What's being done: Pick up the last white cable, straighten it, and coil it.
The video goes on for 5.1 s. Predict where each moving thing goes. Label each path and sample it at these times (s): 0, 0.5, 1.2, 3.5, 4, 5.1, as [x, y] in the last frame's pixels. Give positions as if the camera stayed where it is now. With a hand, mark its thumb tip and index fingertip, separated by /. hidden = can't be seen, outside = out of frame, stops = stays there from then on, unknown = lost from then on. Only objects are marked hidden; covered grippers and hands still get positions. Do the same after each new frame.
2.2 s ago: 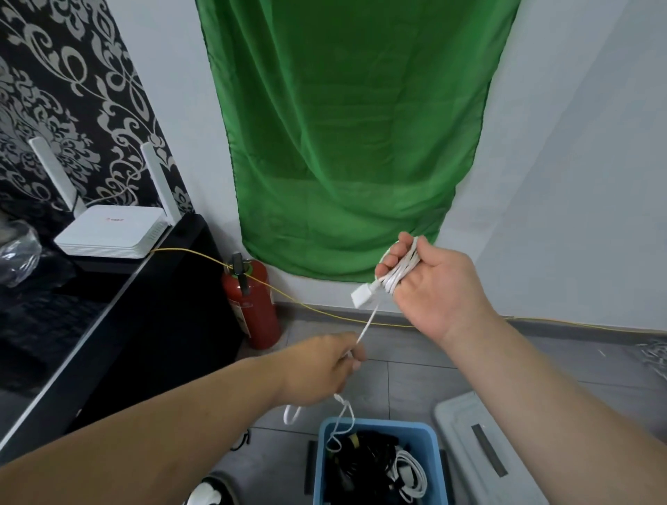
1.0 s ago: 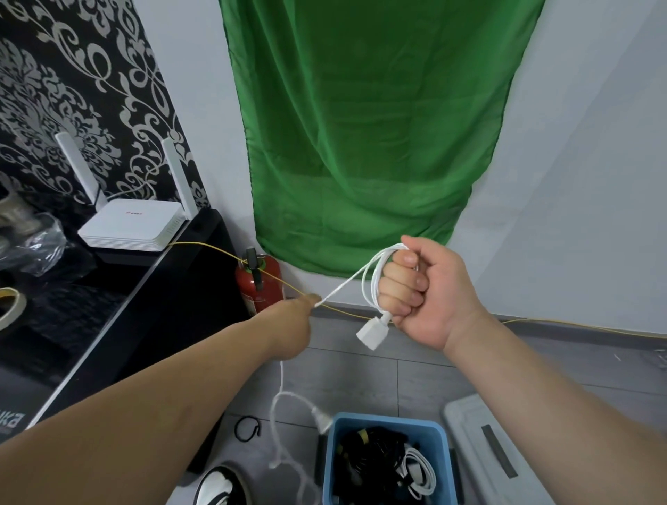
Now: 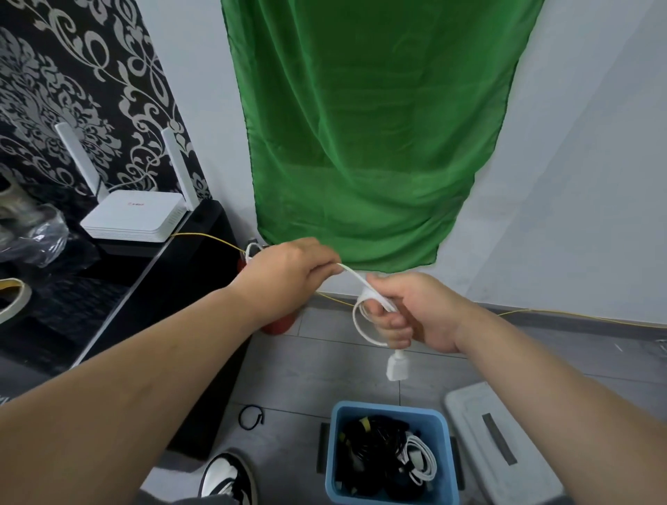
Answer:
white power cable: [375, 302] [407, 267] [382, 270] [397, 269] [396, 262] [411, 268]
left hand: [342, 266]/[333, 271] [314, 339]/[350, 318] [370, 302]/[369, 264] [334, 318]/[337, 292] [390, 294]/[388, 287] [370, 339]/[366, 348]
right hand: [364, 277]/[378, 312] [444, 224]/[436, 231] [417, 214]/[418, 233] [419, 236]/[438, 258] [431, 213]/[438, 239] [435, 221]/[421, 234]

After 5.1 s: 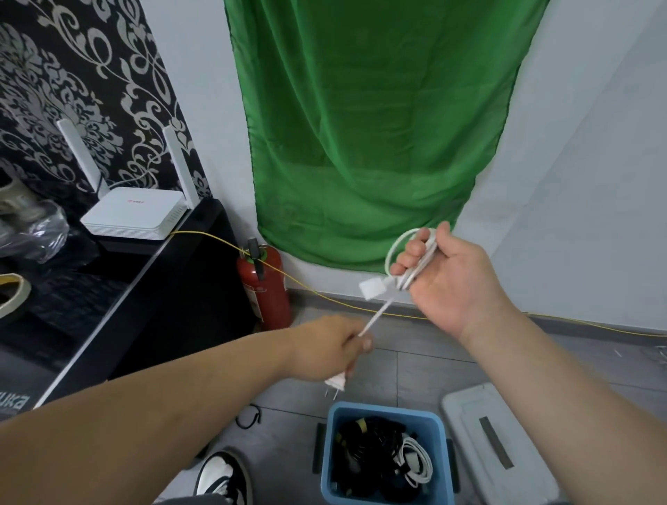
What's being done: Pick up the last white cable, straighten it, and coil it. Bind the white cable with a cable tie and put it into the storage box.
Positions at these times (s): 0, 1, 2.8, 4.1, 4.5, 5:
white power cable: [410, 271] [376, 338] [307, 369] [362, 340] [357, 336] [342, 358]
black cable tie: [249, 416] [249, 416] [254, 406] [335, 335] [332, 340] [309, 371]
left hand: [367, 341]/[364, 349] [355, 322]/[369, 304] [275, 442]/[262, 425] [352, 304]/[355, 303] [351, 312]/[343, 297] [340, 324]/[341, 313]
right hand: [434, 224]/[420, 237] [361, 260]/[355, 346] [310, 352]/[318, 366] [350, 306]/[339, 320] [353, 284]/[347, 318] [336, 302]/[334, 338]

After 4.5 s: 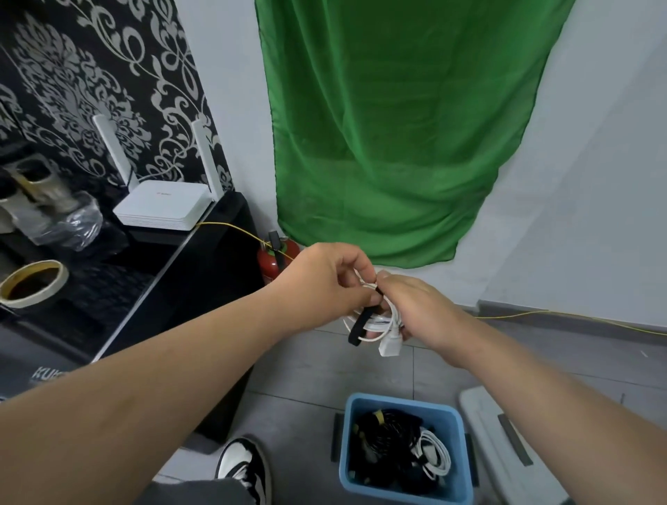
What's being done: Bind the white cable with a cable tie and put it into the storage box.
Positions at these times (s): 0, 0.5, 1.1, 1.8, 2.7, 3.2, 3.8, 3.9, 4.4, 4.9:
white power cable: [381, 321] [366, 342] [367, 318] [358, 328] [366, 339] [371, 319] [368, 300] [371, 298] [394, 297] [392, 288]
black cable tie: [363, 318] [343, 346] [355, 329] [378, 317] [362, 289] [350, 262] [366, 262] [369, 263] [379, 261] [388, 261]
left hand: [376, 297]/[368, 283] [365, 309]/[365, 298] [359, 289]/[359, 276] [357, 289]/[379, 272] [365, 275]/[356, 273] [365, 266]/[364, 274] [352, 259]/[370, 271] [358, 261]/[374, 269] [373, 278]/[385, 288] [385, 282]/[393, 293]
right hand: [377, 271]/[370, 304] [361, 287]/[358, 323] [357, 277]/[337, 295] [356, 289]/[345, 292] [357, 310]/[347, 307] [364, 278]/[367, 279] [368, 267]/[369, 265] [373, 264]/[372, 262] [385, 255]/[380, 259] [394, 250]/[383, 260]

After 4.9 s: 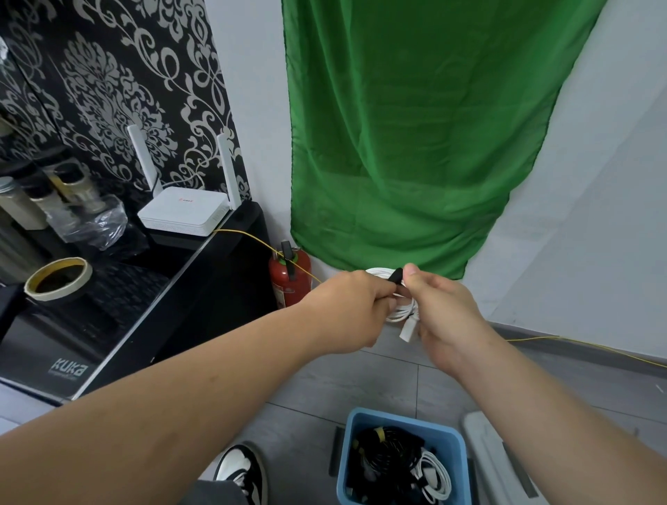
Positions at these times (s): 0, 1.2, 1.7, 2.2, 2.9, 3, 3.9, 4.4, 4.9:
white power cable: [399, 304] [386, 297] [388, 302] [383, 300] [378, 321] [382, 319] [380, 324] [368, 318] [371, 325]
black cable tie: [396, 277] [389, 279] [399, 271] [394, 252] [380, 287] [384, 287] [377, 300] [356, 287] [362, 294]
left hand: [392, 298]/[399, 309] [411, 317]/[396, 280] [411, 326]/[389, 288] [373, 255]/[367, 264] [375, 273]/[383, 271] [377, 280]/[383, 280] [381, 299]/[375, 287] [363, 291]/[355, 287] [372, 309]/[357, 306]
right hand: [403, 267]/[391, 276] [391, 267]/[381, 272] [393, 269]/[384, 279] [391, 268]/[389, 268] [383, 280]/[373, 284] [388, 279]/[377, 281] [386, 278]/[375, 281] [374, 283]/[363, 309] [374, 297]/[358, 296]

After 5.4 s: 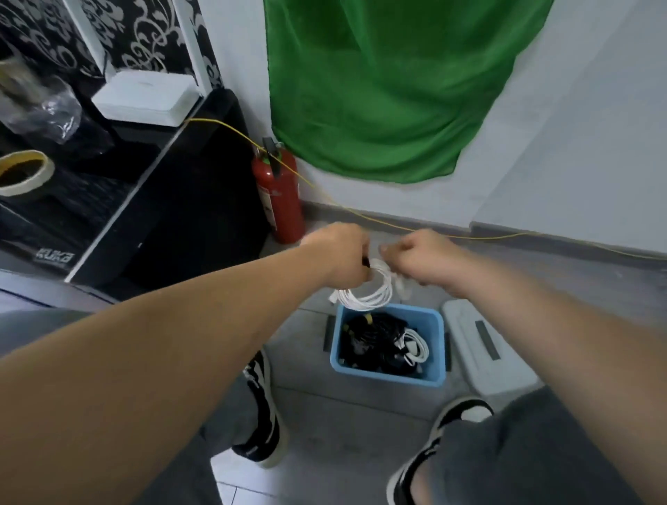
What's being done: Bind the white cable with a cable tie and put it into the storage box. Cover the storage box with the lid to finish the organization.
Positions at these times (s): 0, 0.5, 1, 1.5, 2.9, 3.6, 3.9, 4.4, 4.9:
white power cable: [366, 289] [379, 330] [367, 321] [361, 314] [368, 322] hidden hidden hidden hidden
white box lid: [488, 342] [488, 342] [488, 342] [488, 342] [489, 335] [477, 313] [402, 331] [391, 329] [389, 336]
left hand: [373, 270]/[358, 265] [372, 324]/[358, 333] [354, 324]/[354, 317] [369, 349]/[365, 317] [454, 343]/[466, 337] [426, 290]/[412, 278] [349, 319]/[347, 302] [339, 324]/[338, 306] [339, 335]/[323, 327]
right hand: [377, 247]/[393, 269] [395, 309]/[399, 325] [380, 330]/[367, 323] [394, 335]/[379, 321] [504, 376]/[509, 386] [522, 331]/[514, 336] [454, 334]/[447, 331] [439, 330]/[444, 332] [435, 345]/[437, 348]

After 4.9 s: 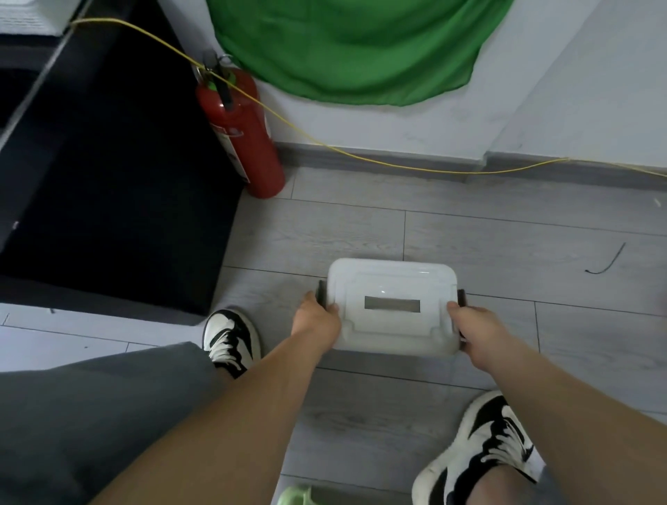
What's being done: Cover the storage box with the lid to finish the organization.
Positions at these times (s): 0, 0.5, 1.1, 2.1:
white box lid: [392, 305] [392, 305] [394, 294] [396, 248]
left hand: [332, 304]/[313, 294] [330, 302]/[325, 301] [337, 297]/[328, 292] [341, 258]/[334, 243]
right hand: [446, 305]/[448, 308] [449, 301]/[447, 312] [452, 295]/[451, 307] [454, 263]/[465, 261]

